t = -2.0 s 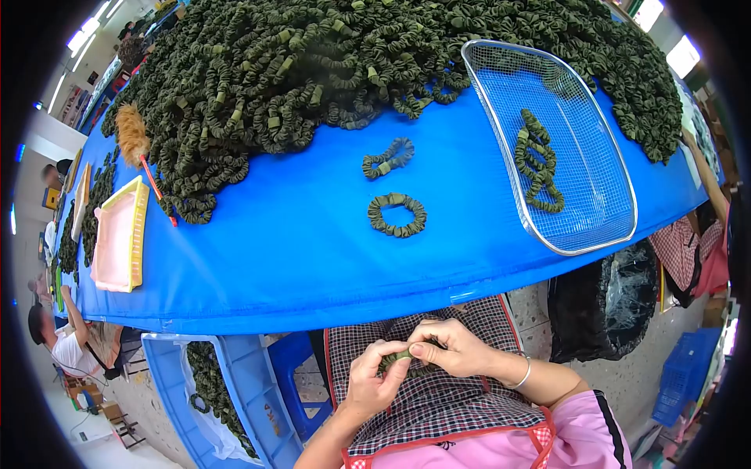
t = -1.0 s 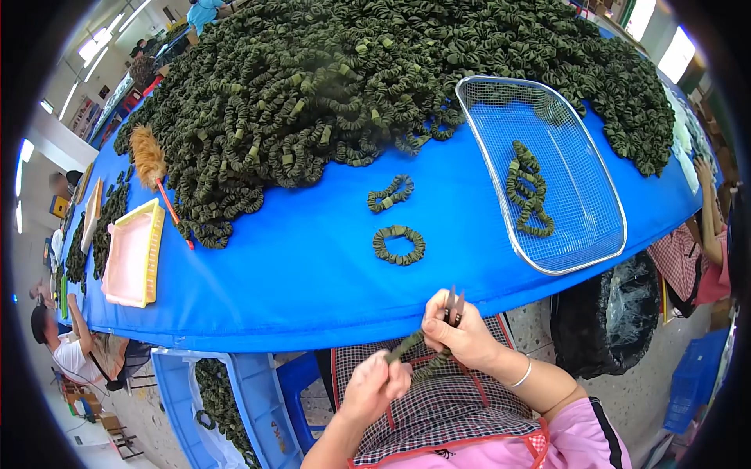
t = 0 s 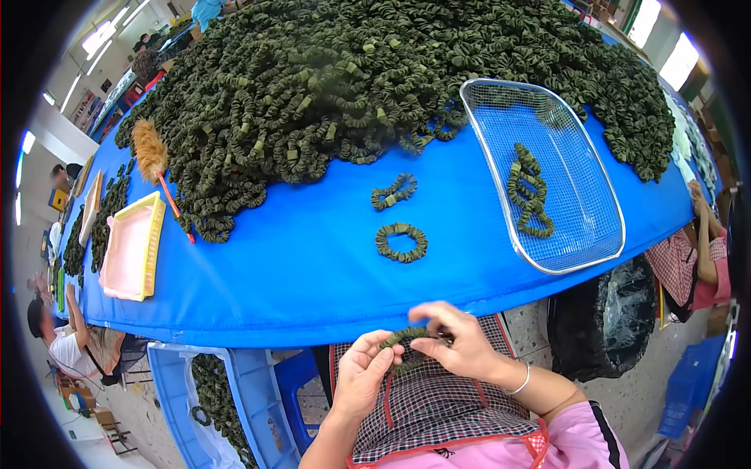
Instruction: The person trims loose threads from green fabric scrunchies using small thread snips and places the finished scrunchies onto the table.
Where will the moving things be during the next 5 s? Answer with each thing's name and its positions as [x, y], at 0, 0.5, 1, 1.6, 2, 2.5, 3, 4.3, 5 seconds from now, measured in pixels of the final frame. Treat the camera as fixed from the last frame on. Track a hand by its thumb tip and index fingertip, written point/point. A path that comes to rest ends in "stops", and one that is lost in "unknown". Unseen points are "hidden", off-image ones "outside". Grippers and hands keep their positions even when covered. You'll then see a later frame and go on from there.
green fabric scrunchie: [408, 348] [550, 207] hidden hidden hidden hidden hidden hidden hidden
green fabric scrunchie: [401, 243] [401, 243] [396, 274] [413, 357] [417, 358] [416, 361] [409, 360] stops
small thread snips: [445, 335] [588, 239] [405, 319] [439, 322] [442, 317] [443, 318] [445, 327] [442, 327] [437, 324]
left hand: [390, 350]/[389, 335] [389, 343]/[393, 334] [369, 331]/[360, 313] [393, 351]/[389, 339] [390, 346]/[394, 342] [398, 347]/[404, 351] [416, 358]/[409, 352] [406, 356]/[404, 346] [412, 364]/[408, 351]
right hand: [418, 342]/[419, 321] [561, 223]/[579, 204] [415, 303]/[403, 288] [412, 341]/[406, 343] [422, 333]/[413, 341] [419, 337]/[414, 345] [423, 337]/[434, 335] [418, 334]/[429, 334] [415, 333]/[423, 332]

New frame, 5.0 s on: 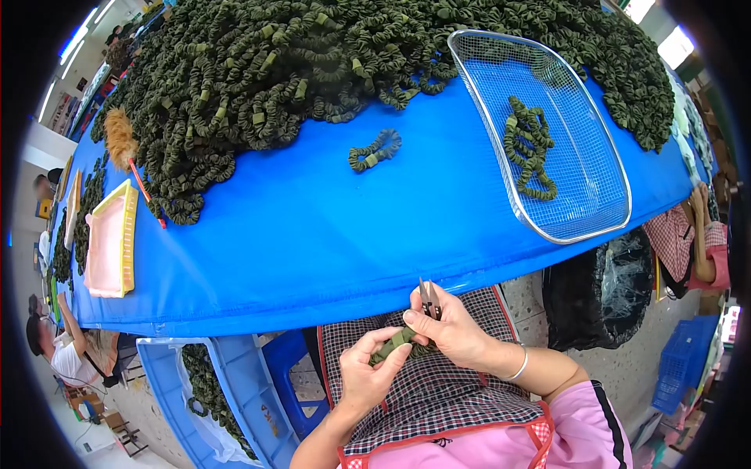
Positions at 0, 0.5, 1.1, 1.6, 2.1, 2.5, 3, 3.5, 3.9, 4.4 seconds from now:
green fabric scrunchie: [398, 346] [389, 351] [405, 348] [395, 343] [398, 332] [401, 346] [418, 337] [397, 330] [396, 333] [287, 333]
small thread snips: [429, 301] [421, 327] [438, 331] [439, 329] [448, 327] [427, 305] [447, 289] [439, 311] [442, 321] [435, 308]
left hand: [404, 346]/[398, 333] [392, 338]/[385, 327] [372, 338]/[365, 328] [367, 342]/[357, 330] [375, 334]/[380, 315] [376, 335]/[385, 327] [384, 334]/[392, 332] [388, 340]/[372, 332] [394, 342]/[377, 344] [268, 336]/[257, 335]
right hand: [406, 313]/[414, 311] [397, 344]/[393, 322] [404, 358]/[399, 328] [406, 348]/[407, 327] [414, 328]/[410, 307] [399, 319]/[393, 319] [411, 304]/[417, 314] [406, 328]/[402, 322] [410, 338]/[407, 327] [405, 314]/[404, 300]

